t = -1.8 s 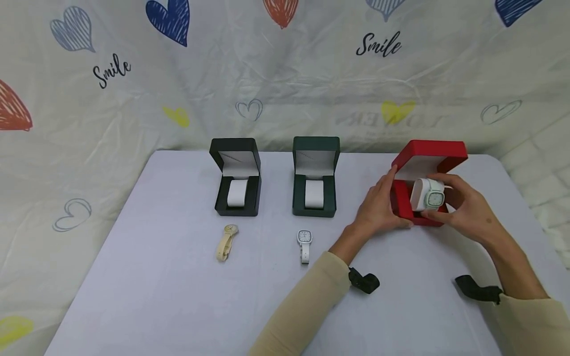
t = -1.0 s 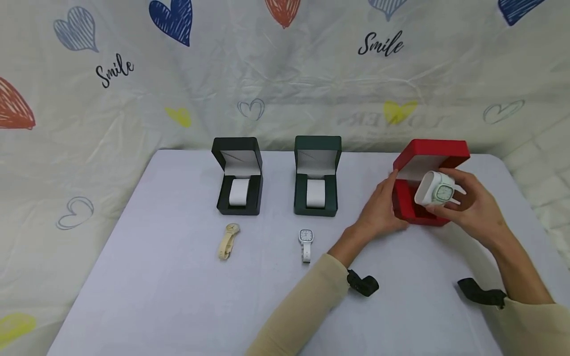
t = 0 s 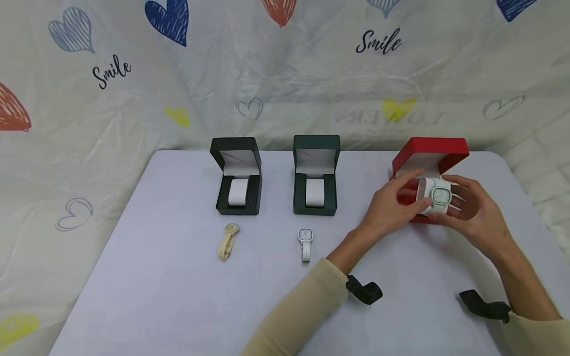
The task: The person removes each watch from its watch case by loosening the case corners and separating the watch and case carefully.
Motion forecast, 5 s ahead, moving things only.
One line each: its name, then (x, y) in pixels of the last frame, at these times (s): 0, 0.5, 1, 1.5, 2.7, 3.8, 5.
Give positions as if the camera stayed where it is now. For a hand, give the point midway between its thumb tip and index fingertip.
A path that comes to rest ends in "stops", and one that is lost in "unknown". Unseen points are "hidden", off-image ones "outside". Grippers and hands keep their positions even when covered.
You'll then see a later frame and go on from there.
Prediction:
mint green wristwatch: (440, 197) (438, 202) (438, 203) (439, 205) (439, 207) (445, 210) (449, 212)
white watch cushion: (433, 196) (433, 200) (431, 203) (429, 205) (429, 207) (433, 210) (434, 213)
left hand: (436, 186) (438, 195) (439, 198) (436, 200) (432, 201) (435, 203) (434, 207)
right hand: (446, 198) (447, 204) (443, 207) (441, 209) (439, 210) (442, 214) (444, 215)

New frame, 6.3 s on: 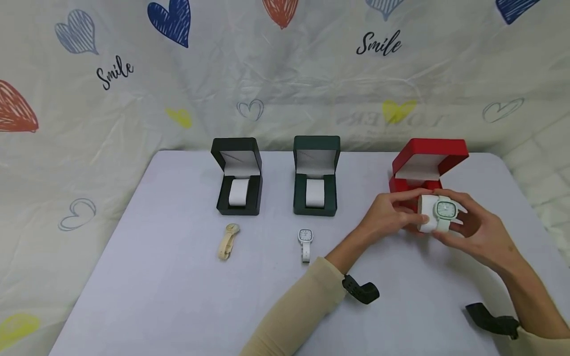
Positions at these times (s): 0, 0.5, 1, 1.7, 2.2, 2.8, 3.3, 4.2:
mint green wristwatch: (446, 211) (446, 212) (450, 213) (466, 201) (469, 196) (468, 191) (463, 190) (459, 189)
white watch cushion: (432, 214) (433, 214) (433, 215) (435, 203) (437, 198) (433, 193) stops
right hand: (444, 214) (444, 216) (449, 216) (466, 203) (466, 198) (465, 193) (463, 193) (458, 188)

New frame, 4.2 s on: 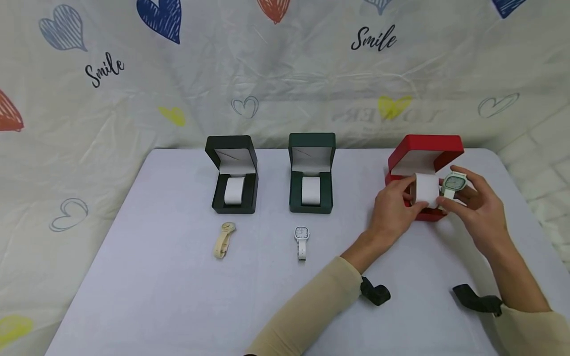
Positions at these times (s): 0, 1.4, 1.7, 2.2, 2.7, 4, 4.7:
mint green wristwatch: (454, 185) (442, 183) (441, 183) (441, 183) (441, 183) (439, 183) (451, 187)
right hand: (453, 184) (443, 180) (443, 181) (443, 182) (442, 183) (440, 182) (456, 182)

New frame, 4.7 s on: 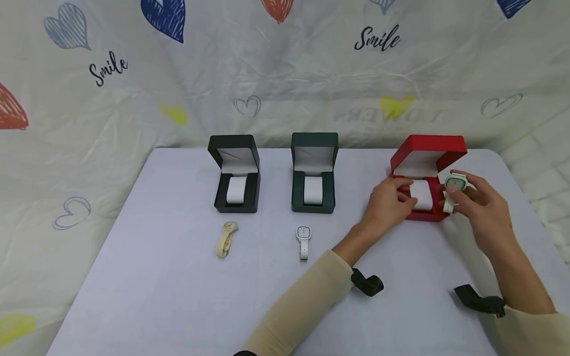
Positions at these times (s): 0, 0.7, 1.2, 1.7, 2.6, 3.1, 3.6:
mint green wristwatch: (454, 187) (446, 209) (443, 219) (437, 228) (430, 244) (426, 248) (426, 248)
left hand: (423, 192) (448, 210) (450, 225) (446, 234) (440, 251) (436, 257) (437, 257)
right hand: (459, 182) (455, 205) (455, 215) (448, 224) (441, 239) (436, 242) (434, 240)

